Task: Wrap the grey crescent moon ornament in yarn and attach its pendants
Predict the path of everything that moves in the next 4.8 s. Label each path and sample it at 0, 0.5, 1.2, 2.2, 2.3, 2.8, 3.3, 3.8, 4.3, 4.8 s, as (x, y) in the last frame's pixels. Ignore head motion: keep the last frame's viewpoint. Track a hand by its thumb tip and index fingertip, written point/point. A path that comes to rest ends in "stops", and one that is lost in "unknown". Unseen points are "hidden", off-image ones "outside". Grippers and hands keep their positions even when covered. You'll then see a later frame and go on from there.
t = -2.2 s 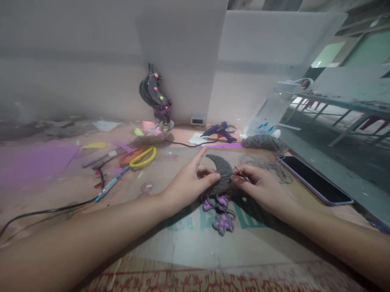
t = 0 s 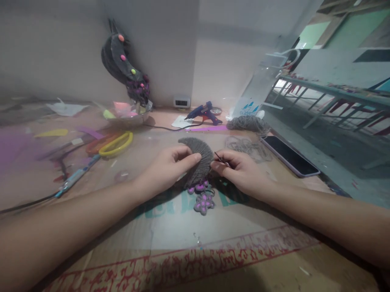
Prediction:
grey yarn crescent moon ornament with purple pendants: (203, 159) (202, 159) (200, 165) (199, 166) (199, 165) (200, 166) stops
left hand: (202, 155)/(191, 168) (204, 161)/(195, 165) (201, 152)/(188, 169) (199, 153)/(185, 169) (199, 153)/(185, 169) (200, 155)/(185, 171) (201, 156)/(186, 171) (202, 157)/(189, 173) (202, 157)/(186, 173) (202, 160)/(186, 175)
right hand: (210, 164)/(214, 171) (209, 166)/(213, 172) (211, 168)/(214, 173) (217, 166)/(212, 161) (218, 165)/(213, 160) (219, 164)/(214, 158) (216, 164)/(212, 160) (220, 163)/(213, 156) (220, 159)/(214, 154) (219, 162)/(214, 156)

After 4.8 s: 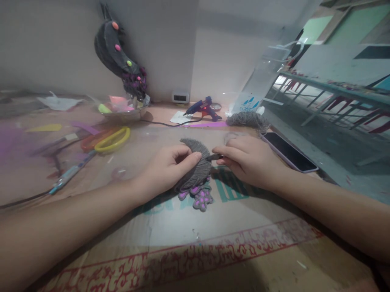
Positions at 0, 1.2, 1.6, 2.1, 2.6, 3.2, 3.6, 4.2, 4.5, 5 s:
grey yarn crescent moon ornament with purple pendants: (202, 164) (199, 132) (199, 141) (200, 141) (200, 143) (194, 149) (198, 146) (198, 154) (197, 154) (197, 148)
small dark thread snips: (215, 157) (215, 143) (217, 148) (221, 156) (221, 158) (215, 164) (217, 164) (209, 181) (208, 183) (220, 164)
left hand: (201, 156)/(185, 172) (172, 126)/(192, 150) (199, 148)/(194, 159) (201, 152)/(197, 154) (187, 133)/(190, 140) (183, 132)/(187, 148) (195, 144)/(188, 140) (195, 146)/(195, 146) (191, 142)/(192, 147) (184, 138)/(192, 145)
right hand: (218, 158)/(214, 152) (197, 147)/(203, 154) (208, 150)/(204, 145) (209, 158)/(213, 164) (209, 159)/(213, 163) (207, 165)/(209, 168) (208, 164)/(210, 166) (206, 171)/(211, 174) (205, 171)/(210, 174) (208, 163)/(210, 166)

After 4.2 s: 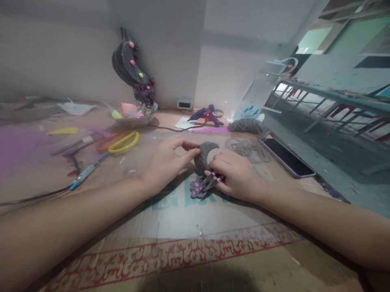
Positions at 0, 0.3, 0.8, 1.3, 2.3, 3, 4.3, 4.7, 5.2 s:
small dark thread snips: (211, 182) (211, 184) (221, 167) (218, 151) (211, 153) (211, 154) (211, 152) (211, 152) (211, 155)
left hand: (199, 150)/(199, 150) (195, 147)/(196, 150) (189, 142)/(196, 149) (198, 148)/(191, 159) (200, 151)/(193, 161) (200, 151)/(191, 161) (200, 152)/(192, 161) (199, 151)/(193, 160) (200, 153)/(192, 163)
right hand: (208, 173)/(213, 176) (207, 173)/(212, 176) (211, 166)/(212, 169) (218, 156)/(209, 144) (215, 155)/(208, 151) (215, 157)/(209, 151) stops

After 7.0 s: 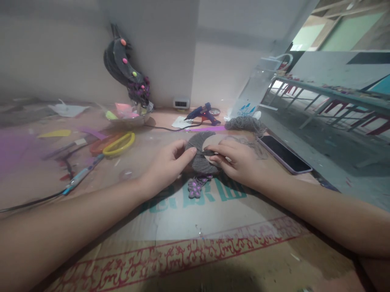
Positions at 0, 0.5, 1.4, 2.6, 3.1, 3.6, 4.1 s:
grey yarn crescent moon ornament with purple pendants: (198, 152) (200, 154) (201, 161) (201, 165) (201, 165) (198, 163) (193, 152)
small dark thread snips: (208, 153) (209, 153) (226, 141) (216, 151) (216, 152) (218, 151) (216, 157)
left hand: (197, 149)/(192, 159) (198, 151)/(191, 162) (201, 157)/(193, 168) (200, 159)/(194, 169) (200, 159)/(194, 170) (201, 155)/(193, 167) (192, 141)/(191, 153)
right hand: (212, 157)/(206, 152) (210, 158)/(205, 152) (216, 143)/(216, 144) (213, 152)/(209, 150) (213, 153)/(209, 151) (216, 152)/(210, 149) (208, 162)/(209, 162)

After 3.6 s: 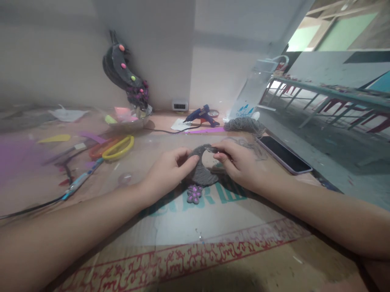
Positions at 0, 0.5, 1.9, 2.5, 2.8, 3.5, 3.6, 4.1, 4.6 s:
grey yarn crescent moon ornament with purple pendants: (197, 165) (192, 154) (196, 142) (196, 142) (197, 143) (197, 146) (197, 145) (197, 144) (194, 140)
small dark thread snips: (217, 153) (215, 158) (221, 151) (222, 148) (221, 149) (221, 158) (221, 157) (220, 156) (207, 157)
left hand: (199, 157)/(192, 170) (191, 144)/(190, 155) (204, 161)/(205, 157) (204, 166)/(203, 163) (205, 163)/(204, 164) (200, 153)/(199, 168) (201, 154)/(199, 164) (202, 165)/(203, 152) (197, 161)/(200, 149)
right hand: (215, 154)/(209, 151) (207, 164)/(209, 164) (210, 153)/(212, 156) (212, 149)/(214, 155) (210, 152)/(213, 160) (208, 161)/(212, 166) (208, 159)/(212, 166) (208, 159)/(211, 164) (211, 158)/(205, 149)

